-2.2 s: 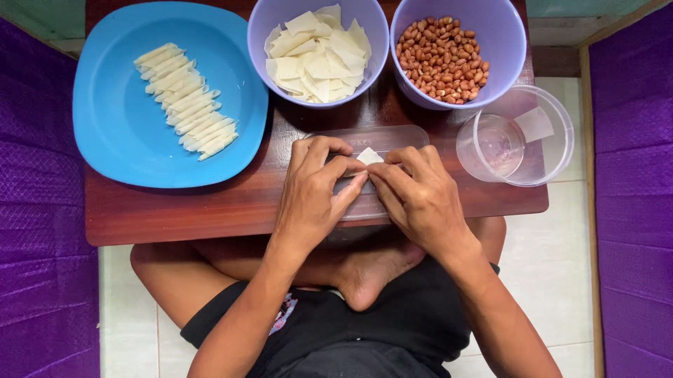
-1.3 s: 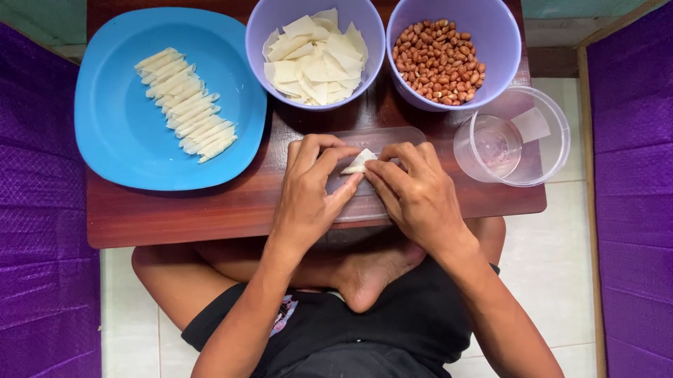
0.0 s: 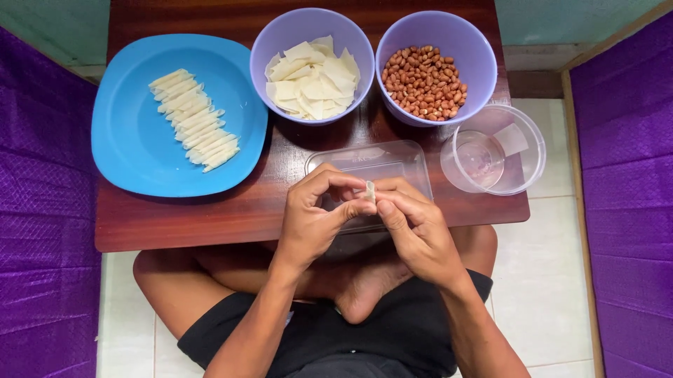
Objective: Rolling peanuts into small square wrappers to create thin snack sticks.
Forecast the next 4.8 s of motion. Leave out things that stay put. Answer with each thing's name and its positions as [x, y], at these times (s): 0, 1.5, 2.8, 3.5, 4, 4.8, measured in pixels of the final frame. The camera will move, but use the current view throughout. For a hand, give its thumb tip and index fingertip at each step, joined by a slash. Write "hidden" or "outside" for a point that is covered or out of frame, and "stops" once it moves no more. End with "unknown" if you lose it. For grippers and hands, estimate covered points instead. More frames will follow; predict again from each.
small white wrapper roll: [370, 193] [365, 189] [380, 200] [412, 205] [423, 201] [389, 218]
left hand: [380, 205]/[367, 187] [370, 203]/[366, 193] [387, 208]/[388, 197] [410, 218]/[407, 219] [394, 208]/[390, 210] [392, 190]/[403, 195]
right hand: [378, 199]/[352, 198] [369, 203]/[369, 192] [386, 208]/[383, 205] [408, 209]/[394, 210] [425, 205]/[411, 201] [394, 223]/[387, 221]

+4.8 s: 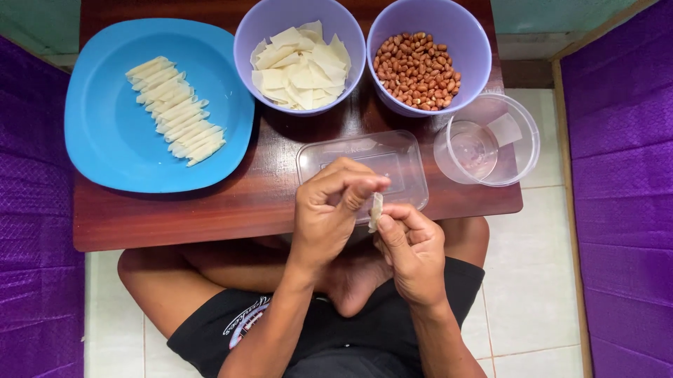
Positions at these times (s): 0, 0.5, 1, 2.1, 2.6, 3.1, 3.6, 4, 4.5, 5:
small white wrapper roll: [375, 211] [356, 228] [364, 216] [91, 32] [101, 40] [106, 43] stops
left hand: [376, 181]/[388, 186] [340, 163]/[375, 155] [317, 174]/[365, 159] [71, 38]/[72, 35] [83, 49]/[81, 41] [41, 26]/[40, 18] outside outside [286, 7]/[294, 11] [285, 3]/[301, 27]
right hand: [381, 217]/[374, 214] [362, 238]/[356, 231] [365, 228]/[361, 218] [109, 10]/[119, 20] [124, 25]/[119, 23] [96, 12]/[104, 24] [297, 40]/[297, 29] [311, 41]/[321, 33] [323, 8]/outside [307, 24]/[303, 9]

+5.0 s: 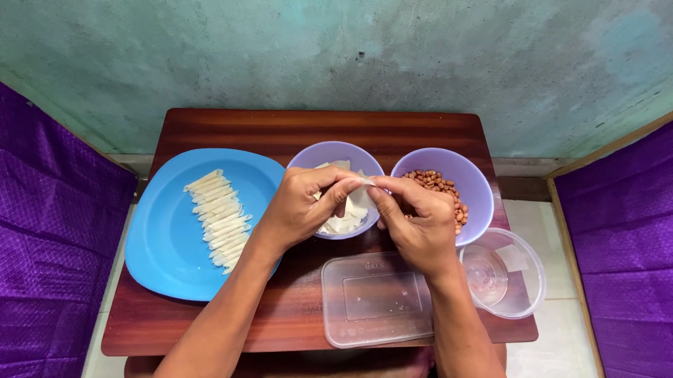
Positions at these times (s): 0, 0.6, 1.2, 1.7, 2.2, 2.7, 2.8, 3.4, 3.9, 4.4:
small white square wrapper: [361, 184] [361, 185] [365, 196] [371, 187] [363, 193] [362, 193] [360, 193] [367, 202] [396, 294] [381, 287]
left hand: [357, 182]/[365, 194] [366, 201]/[361, 155] [360, 190]/[363, 184] [358, 190]/[355, 189] [355, 193]/[349, 202] [354, 188]/[336, 210] [353, 186]/[335, 211] [364, 197]/[347, 215] [371, 271]/[360, 288] [377, 269]/[369, 281]
right hand: [368, 192]/[366, 182] [367, 196]/[370, 183] [372, 191]/[376, 168] [380, 192]/[387, 166] [372, 199]/[375, 171] [369, 202]/[373, 166] [374, 198]/[375, 167] [380, 214]/[375, 208] [411, 288]/[398, 302] [398, 290]/[386, 283]

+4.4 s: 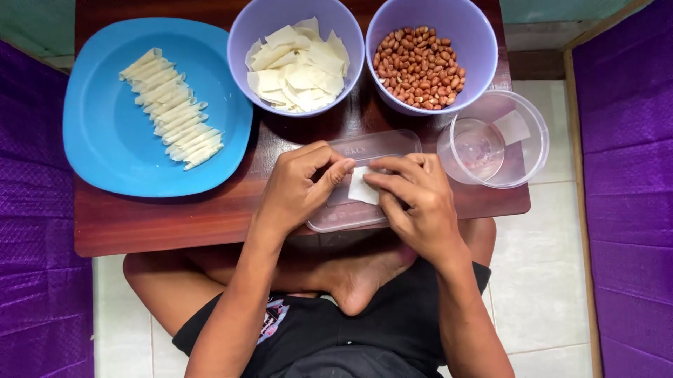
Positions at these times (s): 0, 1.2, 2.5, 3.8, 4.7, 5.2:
small white square wrapper: [364, 186] [353, 177] stops
left hand: [354, 162]/[346, 178] [386, 50]/[363, 64] [374, 46]/[375, 10] [377, 51]/[377, 17] [421, 96]/[420, 56] [417, 90]/[432, 71]
right hand: [381, 186]/[366, 179] [425, 133]/[407, 117] [431, 52]/[434, 45] [457, 63]/[448, 67] [497, 65]/[486, 52] [473, 114]/[465, 91]

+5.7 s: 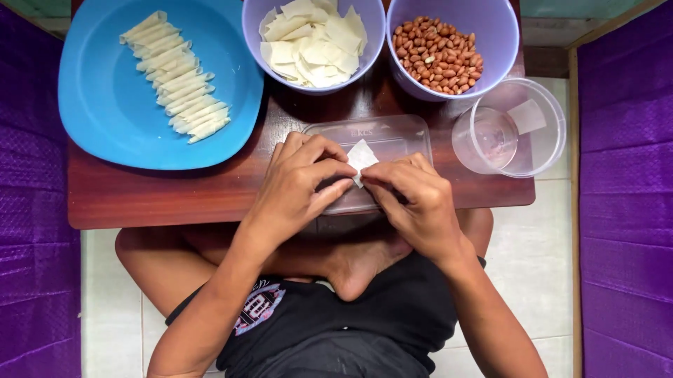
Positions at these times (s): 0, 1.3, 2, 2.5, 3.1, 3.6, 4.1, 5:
left hand: [351, 182]/[352, 175] [355, 185]/[354, 180] [356, 183]/[352, 183] [342, 168]/[349, 158] [344, 169]/[347, 161] [351, 176]/[348, 175] stops
right hand: [368, 180]/[362, 175] [366, 177]/[359, 166] [363, 185]/[361, 182] [364, 184]/[359, 178] [358, 174]/[358, 176] [362, 176]/[358, 172] [358, 173]/[357, 171] [358, 171]/[358, 168]

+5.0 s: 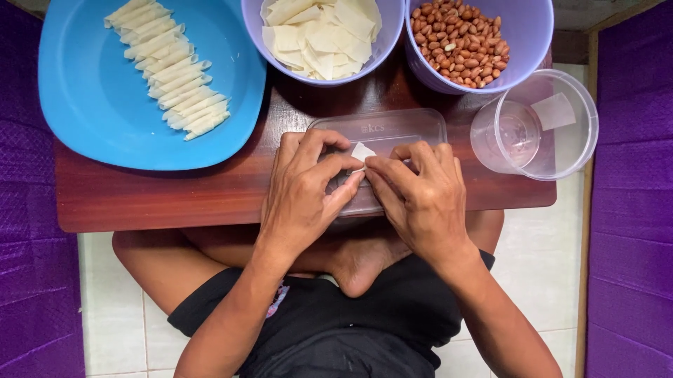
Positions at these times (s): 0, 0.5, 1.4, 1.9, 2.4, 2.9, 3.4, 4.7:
small white square wrapper: [362, 156] [359, 157] [353, 152] [403, 187] [385, 179] [381, 171] [379, 166] [401, 179]
left hand: [362, 175]/[360, 168] [360, 173]/[358, 163] [342, 151]/[343, 135] [394, 195]/[404, 172] [390, 188]/[392, 172] [392, 183]/[385, 172] [392, 178]/[380, 163] [392, 179]/[400, 169]
right hand: [371, 167]/[371, 163] [369, 163]/[369, 162] [367, 152]/[362, 148] [408, 182]/[386, 195] [392, 177]/[384, 163] [393, 177]/[386, 170] [398, 178]/[384, 172] [401, 179]/[393, 171]

